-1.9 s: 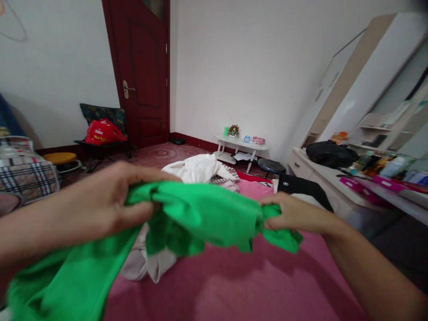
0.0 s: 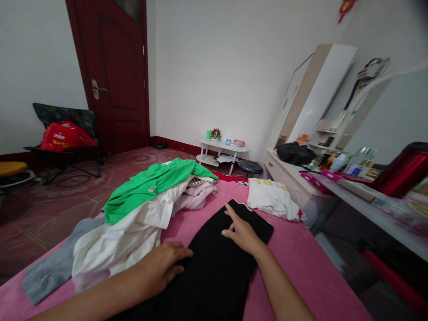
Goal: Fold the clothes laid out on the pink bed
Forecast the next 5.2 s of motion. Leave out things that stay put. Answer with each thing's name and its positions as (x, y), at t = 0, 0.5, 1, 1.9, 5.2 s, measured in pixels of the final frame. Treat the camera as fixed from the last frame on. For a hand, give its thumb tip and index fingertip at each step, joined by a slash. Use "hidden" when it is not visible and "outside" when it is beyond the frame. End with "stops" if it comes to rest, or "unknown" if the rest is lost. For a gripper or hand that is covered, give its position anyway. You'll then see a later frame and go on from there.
black garment with white panel: (214, 263) (224, 274) (216, 260) (221, 278) (204, 254)
left hand: (179, 269)/(196, 256) (196, 292)/(209, 261) (180, 279)/(193, 265) (194, 303)/(207, 260) (125, 317)/(167, 280)
right hand: (225, 232)/(225, 205) (232, 249)/(211, 241) (256, 213)/(252, 211) (239, 250)/(235, 225) unknown

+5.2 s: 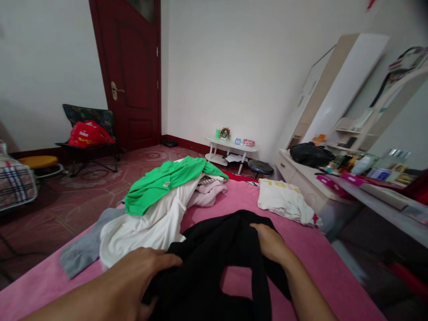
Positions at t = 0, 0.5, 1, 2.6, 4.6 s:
black garment with white panel: (217, 250) (211, 252) (169, 187) (160, 192) (160, 192)
white shirt with yellow and pink letters: (286, 201) (286, 201) (286, 201) hidden (241, 275)

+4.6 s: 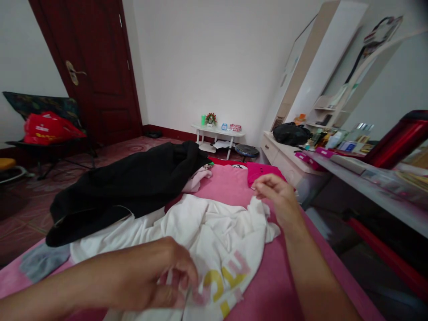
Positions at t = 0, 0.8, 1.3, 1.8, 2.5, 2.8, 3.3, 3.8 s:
white shirt with yellow and pink letters: (214, 250) (236, 250) (210, 215) (209, 246) (198, 250) (200, 235) (130, 183) (139, 175)
left hand: (183, 284)/(194, 274) (207, 318)/(209, 303) (148, 195)/(156, 192) (162, 246)/(163, 246) (166, 274)/(176, 217) (155, 281)/(163, 271) (135, 184)/(134, 161) (138, 189)/(138, 166)
right hand: (258, 188)/(257, 185) (267, 191)/(269, 199) (264, 207)/(263, 201) (299, 182)/(296, 176) (234, 254)/(226, 249) (217, 207)/(211, 207) (223, 163)/(228, 152) (269, 184)/(274, 180)

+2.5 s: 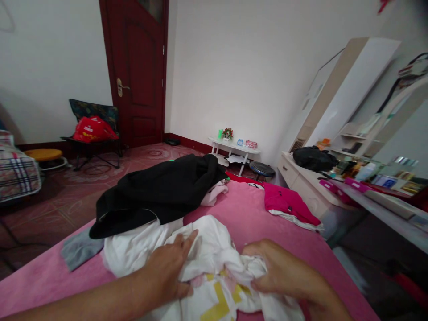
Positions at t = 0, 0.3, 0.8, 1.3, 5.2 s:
white shirt with yellow and pink letters: (217, 272) (236, 258) (160, 190) (139, 210) (139, 210)
magenta shirt: (289, 202) (289, 202) (289, 202) (286, 199) (241, 262)
left hand: (183, 291)/(196, 230) (178, 297)/(185, 287) (164, 191)/(165, 170) (165, 196)/(168, 175) unknown
right hand: (257, 286)/(248, 277) (261, 233)/(261, 234) (242, 181)/(248, 170) (289, 210)/(294, 206) (291, 204)/(281, 199)

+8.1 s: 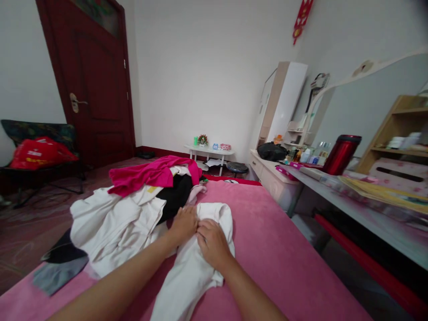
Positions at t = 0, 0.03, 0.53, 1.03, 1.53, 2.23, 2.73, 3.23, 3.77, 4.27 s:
plain white garment: (197, 254) (196, 258) (190, 276) (175, 298) (242, 271) (217, 297) (207, 294) (207, 255) (209, 251) (205, 253)
left hand: (196, 218)/(198, 208) (197, 219)/(199, 209) (197, 223)/(197, 210) (190, 225)/(193, 206) (199, 228)/(193, 219) (207, 230)/(207, 228) (212, 218)/(220, 215) (191, 198)/(196, 198) (198, 225)/(198, 211) (199, 227)/(201, 218)
right hand: (199, 235)/(194, 236) (200, 234)/(195, 237) (232, 223)/(230, 216) (202, 236)/(205, 221) (272, 224)/(284, 221) (233, 212)/(229, 208) (220, 222)/(222, 209) (249, 210)/(252, 214) (227, 229)/(231, 215) (228, 229)/(230, 217)

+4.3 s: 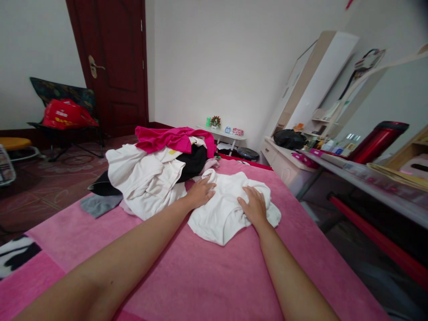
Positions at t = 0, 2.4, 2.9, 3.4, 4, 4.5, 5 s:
left hand: (214, 192)/(216, 185) (211, 191)/(214, 186) (210, 189)/(215, 182) (222, 177)/(232, 177) (226, 187)/(229, 180) stops

